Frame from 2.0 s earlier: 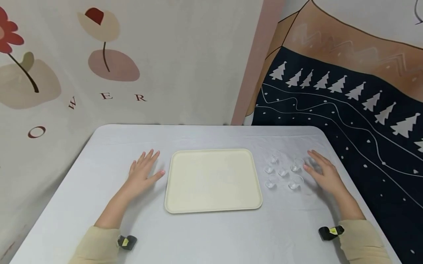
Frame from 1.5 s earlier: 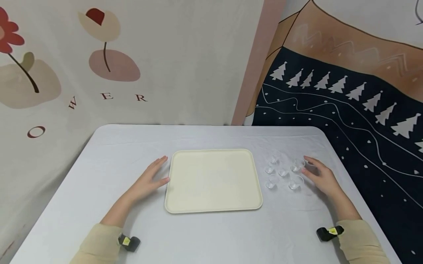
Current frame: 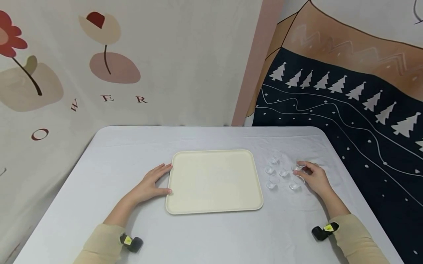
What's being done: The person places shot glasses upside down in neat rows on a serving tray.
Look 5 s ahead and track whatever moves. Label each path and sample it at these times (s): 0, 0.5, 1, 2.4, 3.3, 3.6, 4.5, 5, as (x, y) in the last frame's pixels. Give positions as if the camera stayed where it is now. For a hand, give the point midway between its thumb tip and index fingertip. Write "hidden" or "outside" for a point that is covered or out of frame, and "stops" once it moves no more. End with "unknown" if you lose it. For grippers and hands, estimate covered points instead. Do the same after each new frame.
clear shot glass: (299, 168) (309, 159) (297, 156) (228, 169) (192, 171) (185, 171) (178, 173) (178, 173)
right hand: (292, 167) (301, 158) (291, 157) (223, 169) (181, 170) (175, 169) (167, 171) (168, 170)

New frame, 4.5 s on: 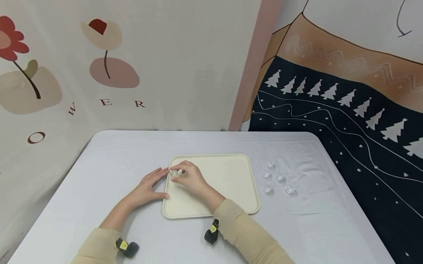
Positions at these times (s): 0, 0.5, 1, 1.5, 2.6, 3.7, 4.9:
right hand: (164, 175) (165, 174) (173, 173) (189, 175) (255, 184) (294, 187) (286, 189)

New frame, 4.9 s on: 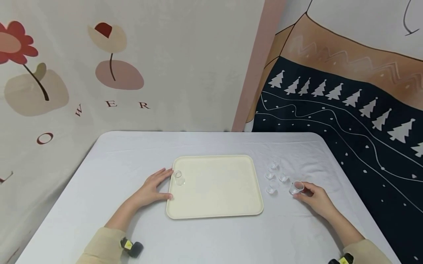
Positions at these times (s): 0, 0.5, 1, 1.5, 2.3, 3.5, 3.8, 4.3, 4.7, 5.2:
clear shot glass: (297, 188) (298, 188) (298, 183) (283, 180) (258, 176) (212, 170) (204, 172) (196, 174) (193, 176) (193, 176)
right hand: (290, 190) (291, 190) (289, 185) (278, 183) (254, 175) (203, 167) (195, 169) (187, 171) (183, 173) (183, 173)

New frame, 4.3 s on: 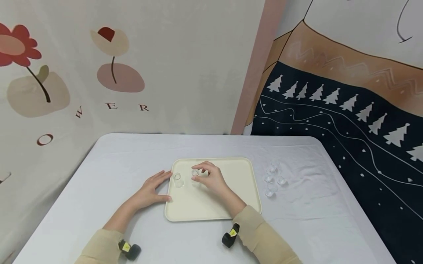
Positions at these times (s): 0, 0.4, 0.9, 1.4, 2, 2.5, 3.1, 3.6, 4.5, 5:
right hand: (187, 173) (182, 175) (182, 175) (193, 174) (216, 174) (245, 176) (277, 179) (287, 178) (279, 180) (277, 181)

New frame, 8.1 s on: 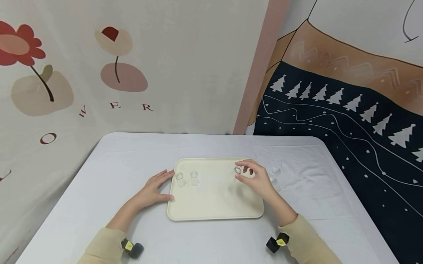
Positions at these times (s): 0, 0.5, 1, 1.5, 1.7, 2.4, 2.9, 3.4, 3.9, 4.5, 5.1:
clear shot glass: (237, 172) (219, 174) (212, 176) stops
right hand: (230, 170) (212, 172) (203, 173) (201, 175) (201, 175) (209, 173) (227, 174) (249, 177) (270, 181) (271, 189) (269, 192)

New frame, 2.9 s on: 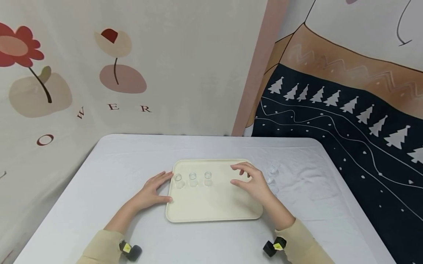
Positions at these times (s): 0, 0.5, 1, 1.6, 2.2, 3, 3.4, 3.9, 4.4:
clear shot glass: (272, 192) (272, 192) (272, 192) (272, 192) (273, 191) (274, 191) (274, 189) (266, 182) (257, 177)
right hand: (226, 175) (248, 178) (268, 182) (269, 190) (267, 193) (267, 193) (265, 192) (260, 184) (251, 176)

